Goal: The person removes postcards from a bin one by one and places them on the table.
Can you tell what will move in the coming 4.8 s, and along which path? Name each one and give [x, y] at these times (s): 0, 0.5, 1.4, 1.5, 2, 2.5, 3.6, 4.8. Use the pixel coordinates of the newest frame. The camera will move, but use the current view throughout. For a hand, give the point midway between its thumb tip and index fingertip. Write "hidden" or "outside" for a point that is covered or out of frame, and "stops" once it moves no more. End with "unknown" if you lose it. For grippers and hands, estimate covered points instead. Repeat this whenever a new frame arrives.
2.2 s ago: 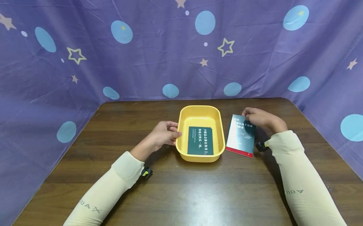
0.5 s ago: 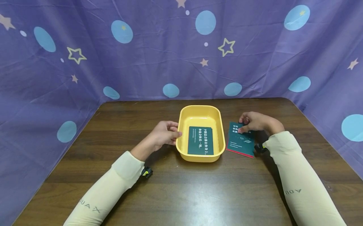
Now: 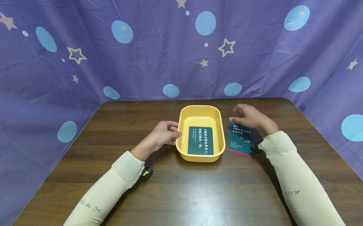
right hand: [228, 115] [216, 110] [197, 120] [196, 121] [195, 127] [195, 133] [196, 136] [196, 128]

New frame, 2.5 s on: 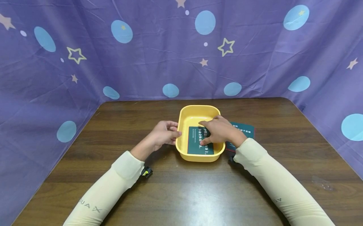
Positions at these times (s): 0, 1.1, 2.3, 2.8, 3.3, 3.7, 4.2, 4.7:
plain teal postcard with two long lines of white text: [200, 141] [200, 140] [200, 137] [200, 136] [202, 134] [208, 126] [222, 116] [239, 115]
right hand: [195, 133] [196, 135] [196, 128] [197, 123] [201, 118] [210, 108] [227, 97] [243, 96]

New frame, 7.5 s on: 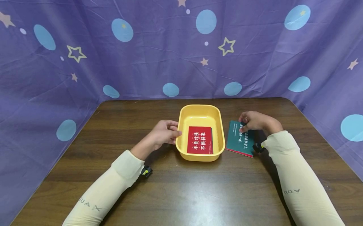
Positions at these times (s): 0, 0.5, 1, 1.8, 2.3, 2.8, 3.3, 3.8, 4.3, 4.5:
right hand: [235, 127] [235, 128] [230, 116] [209, 109] [199, 118] [195, 128] [195, 135] stops

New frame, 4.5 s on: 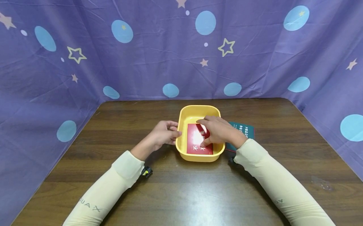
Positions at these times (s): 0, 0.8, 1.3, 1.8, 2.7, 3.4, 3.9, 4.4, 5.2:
red postcard with white text: [200, 139] [200, 136] [200, 132] [207, 118] [231, 105] [243, 114] [242, 123] [240, 131] [240, 136]
right hand: [194, 134] [198, 121] [202, 114] [214, 100] [242, 88] [249, 95] [244, 105] [241, 114] [236, 127]

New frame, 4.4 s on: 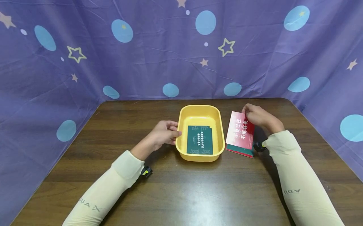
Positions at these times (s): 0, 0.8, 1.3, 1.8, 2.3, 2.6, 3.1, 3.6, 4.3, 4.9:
red postcard with white text: [240, 131] [240, 136] stops
right hand: [241, 114] [236, 127] [236, 128] [234, 122] [226, 112] [217, 108] [206, 113] [200, 117] [194, 128] [194, 134]

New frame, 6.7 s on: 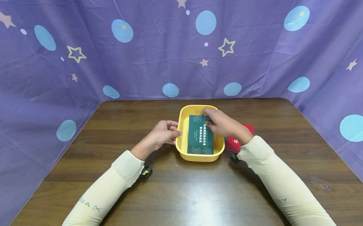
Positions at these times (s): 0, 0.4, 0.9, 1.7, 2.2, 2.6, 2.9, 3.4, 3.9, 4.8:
teal postcard with ornate corners: [201, 134] [201, 132] [207, 124] [230, 110] [245, 110] [246, 118] [244, 123] [242, 129] [241, 133] [240, 138]
right hand: [199, 119] [203, 114] [210, 106] [238, 92] [252, 94] [251, 102] [248, 108] [245, 115] [238, 122] [237, 128]

